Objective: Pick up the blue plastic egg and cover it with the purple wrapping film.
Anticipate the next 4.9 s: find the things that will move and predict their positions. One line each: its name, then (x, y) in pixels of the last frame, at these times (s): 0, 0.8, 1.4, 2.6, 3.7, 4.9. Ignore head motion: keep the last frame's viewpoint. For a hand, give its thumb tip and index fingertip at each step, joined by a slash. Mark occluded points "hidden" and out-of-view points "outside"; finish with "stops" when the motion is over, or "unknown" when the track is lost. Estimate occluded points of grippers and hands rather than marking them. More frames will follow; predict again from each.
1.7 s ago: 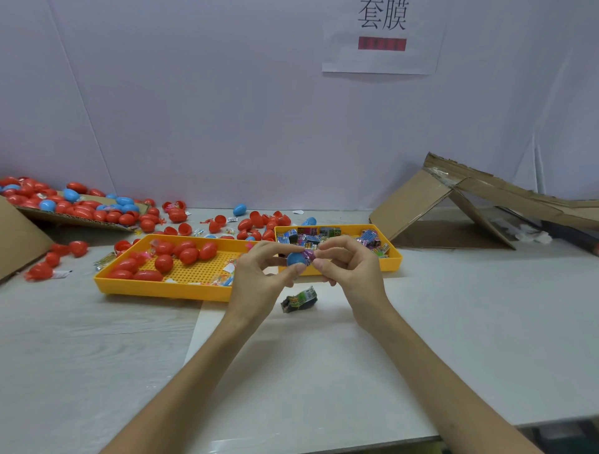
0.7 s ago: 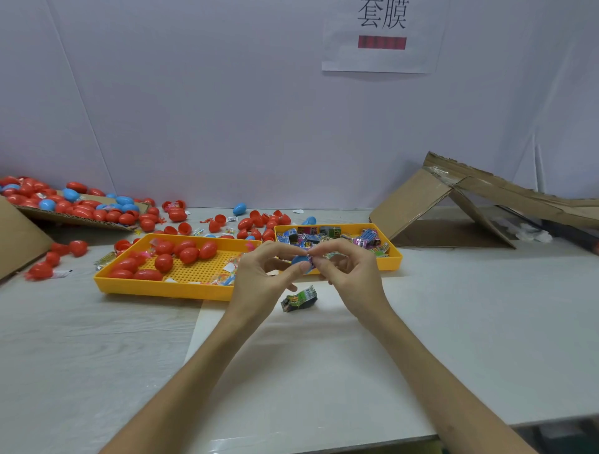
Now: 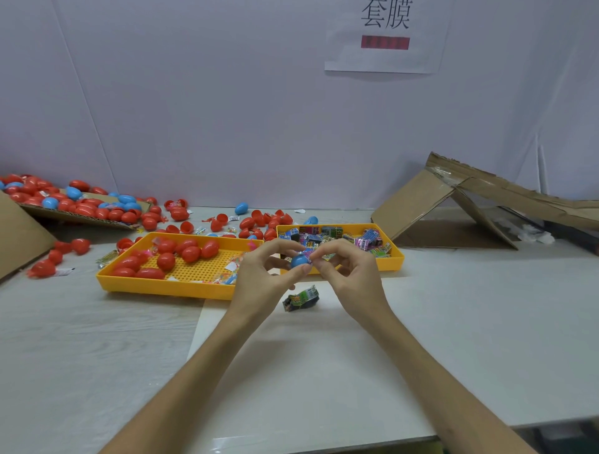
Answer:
blue plastic egg: (300, 261) (302, 264) (302, 265) (301, 260) (299, 250) (306, 249)
purple wrapping film: (308, 254) (315, 257) (314, 258) (313, 257) (301, 238) (305, 238)
left hand: (310, 263)/(304, 246) (313, 266)/(305, 252) (313, 266)/(309, 253) (310, 262)/(306, 246) (289, 244)/(293, 239) (298, 244)/(311, 240)
right hand: (313, 257)/(310, 256) (318, 260)/(322, 252) (314, 259)/(322, 254) (320, 255)/(321, 252) (302, 260)/(317, 241) (307, 260)/(317, 237)

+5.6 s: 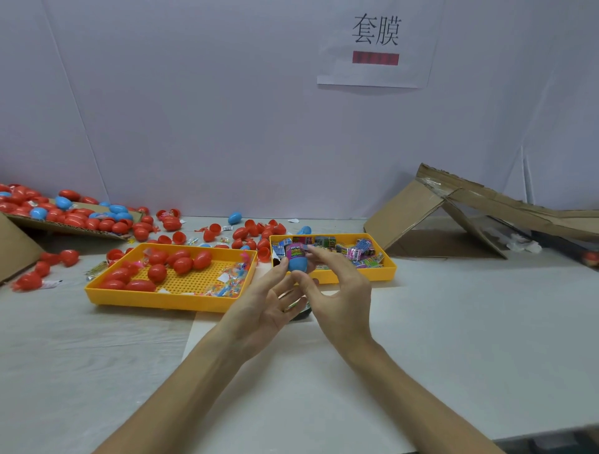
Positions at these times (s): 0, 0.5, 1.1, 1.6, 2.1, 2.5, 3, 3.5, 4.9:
left hand: (291, 257)/(307, 256) (292, 253)/(309, 253) (296, 260)/(313, 264) (290, 257)/(313, 259) (290, 257)/(317, 265) (294, 255)/(314, 257) (297, 261)/(314, 266) (295, 256)/(297, 243) (291, 258)/(303, 257)
right hand: (298, 270)/(308, 248) (299, 274)/(304, 258) (303, 278)/(308, 258) (301, 275)/(306, 252) (303, 278)/(307, 254) (300, 276)/(307, 241) (307, 274)/(307, 256) (301, 269)/(306, 245) (295, 277)/(295, 252)

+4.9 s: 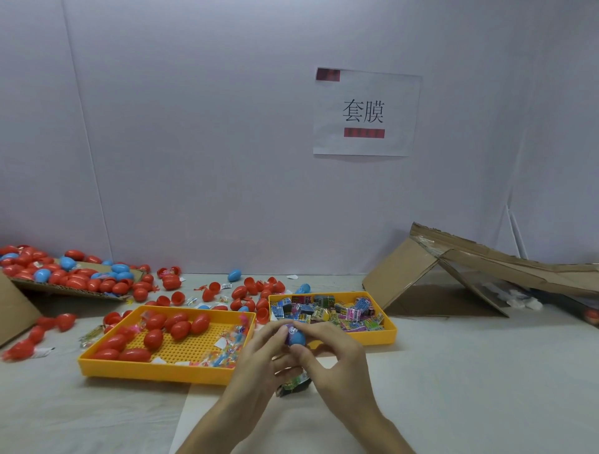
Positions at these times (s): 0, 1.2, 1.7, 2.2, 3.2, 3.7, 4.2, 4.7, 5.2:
purple wrapping film: (292, 331) (289, 337) (291, 338) (290, 337) (292, 339) (296, 336) (298, 342) stops
left hand: (290, 326)/(301, 323) (282, 327)/(297, 324) (289, 333)/(297, 323) (287, 331)/(296, 323) (286, 326)/(300, 325) (289, 325)/(304, 320) (311, 349)/(310, 324) (308, 347)/(303, 324) (314, 348)/(309, 314)
right hand: (294, 346)/(293, 320) (294, 349)/(301, 316) (295, 352)/(299, 324) (293, 350)/(297, 321) (299, 339)/(301, 323) (304, 343)/(302, 336) (308, 343)/(308, 340) (307, 344)/(308, 344) (311, 335)/(307, 333)

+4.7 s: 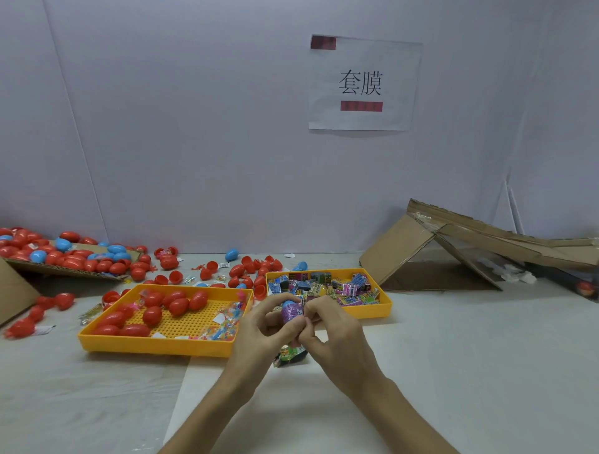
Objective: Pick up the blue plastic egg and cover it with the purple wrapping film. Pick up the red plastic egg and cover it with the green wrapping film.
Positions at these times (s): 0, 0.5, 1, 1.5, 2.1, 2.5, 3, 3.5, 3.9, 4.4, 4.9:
blue plastic egg: (291, 311) (294, 311) (299, 314) (301, 314) (306, 318) (305, 321) (332, 279) hidden hidden hidden hidden
purple wrapping film: (292, 314) (294, 314) (299, 317) (301, 317) (307, 321) (305, 324) (338, 282) hidden hidden hidden hidden
green wrapping film: hidden hidden hidden hidden hidden hidden hidden hidden (299, 347) (302, 345) (325, 311)
left hand: (304, 319)/(299, 298) (309, 319)/(305, 287) (309, 322)/(308, 299) (312, 321)/(311, 294) (316, 327)/(314, 300) (316, 331)/(315, 301) (300, 345)/(307, 335) (300, 354)/(302, 317) (299, 357)/(299, 322) (299, 359)/(299, 324) (304, 333)/(301, 315)
right hand: (303, 316)/(303, 316) (307, 308)/(303, 306) (308, 304)/(300, 311) (308, 303)/(299, 313) (310, 302)/(306, 301) (307, 309)/(307, 302) (336, 276)/(331, 277) (358, 261)/(355, 272) (300, 335)/(312, 346) (308, 333)/(311, 345) (328, 306)/(328, 311)

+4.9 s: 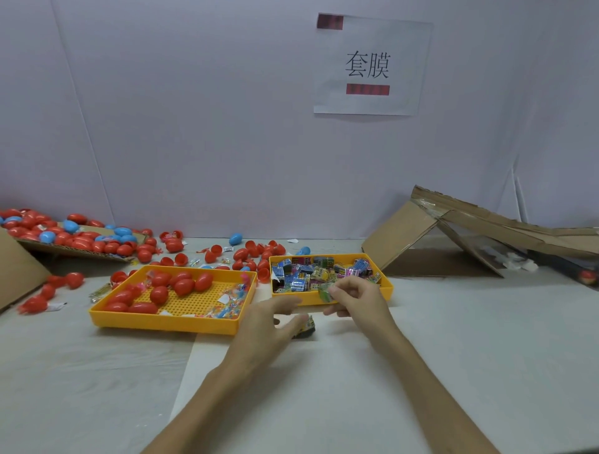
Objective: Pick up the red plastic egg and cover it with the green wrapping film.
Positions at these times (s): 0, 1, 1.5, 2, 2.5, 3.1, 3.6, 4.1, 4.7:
green wrapping film: (327, 293) (301, 311) (315, 303) (311, 302) (310, 298) (303, 308) (303, 310) (298, 308) (312, 280)
left hand: (307, 314)/(304, 296) (293, 292)/(302, 291) (301, 301)/(312, 287) (305, 303)/(306, 303) (292, 288)/(307, 299) (292, 302)/(296, 306) (295, 307)/(297, 306) (293, 310)/(300, 304) (258, 279)/(266, 277)
right hand: (330, 288)/(330, 293) (307, 300)/(310, 311) (312, 299)/(307, 301) (313, 301)/(305, 302) (311, 297)/(309, 303) (309, 302)/(306, 285) (308, 299)/(301, 291) (309, 306)/(298, 284) (329, 287)/(320, 258)

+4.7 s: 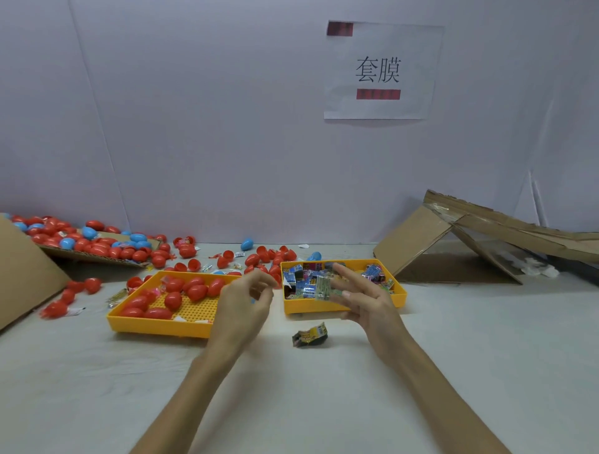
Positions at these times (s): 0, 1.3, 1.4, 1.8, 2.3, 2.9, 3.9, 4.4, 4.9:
green wrapping film: (324, 286) (325, 287) (324, 289) (323, 292) (324, 298) (321, 304) (318, 298) stops
red plastic egg: (215, 288) (300, 285) (303, 287) (305, 292) (309, 299) (309, 302) (306, 297) (313, 297) (313, 301)
left hand: (270, 286)/(278, 283) (300, 285)/(299, 272) (303, 287)/(301, 275) (308, 292)/(305, 284) (318, 299)/(311, 294) (319, 301)/(313, 292) (313, 295)/(309, 288) (316, 294)/(318, 283) (314, 294)/(316, 286)
right hand: (341, 294)/(332, 265) (350, 285)/(333, 266) (346, 287)/(331, 269) (347, 286)/(330, 271) (329, 301)/(329, 285) (322, 305)/(322, 295) (327, 296)/(321, 286) (325, 296)/(325, 290) (324, 297)/(324, 295)

